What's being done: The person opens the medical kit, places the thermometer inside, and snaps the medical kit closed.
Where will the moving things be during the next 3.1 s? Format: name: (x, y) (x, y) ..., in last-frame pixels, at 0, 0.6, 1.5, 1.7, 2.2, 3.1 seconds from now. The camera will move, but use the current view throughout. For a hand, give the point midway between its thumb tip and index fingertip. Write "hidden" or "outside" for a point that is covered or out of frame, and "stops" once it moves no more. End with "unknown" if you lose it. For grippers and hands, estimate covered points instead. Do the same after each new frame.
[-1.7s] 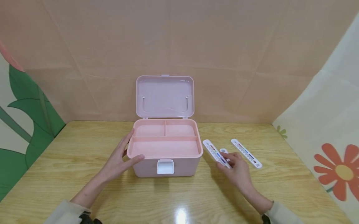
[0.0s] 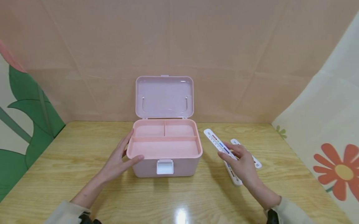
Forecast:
white thermometer with colored scale: (220, 146) (217, 142) (211, 140) (210, 139) (205, 137) (190, 137)
right hand: (228, 148) (225, 145) (220, 143) (218, 142) (213, 140) (199, 141)

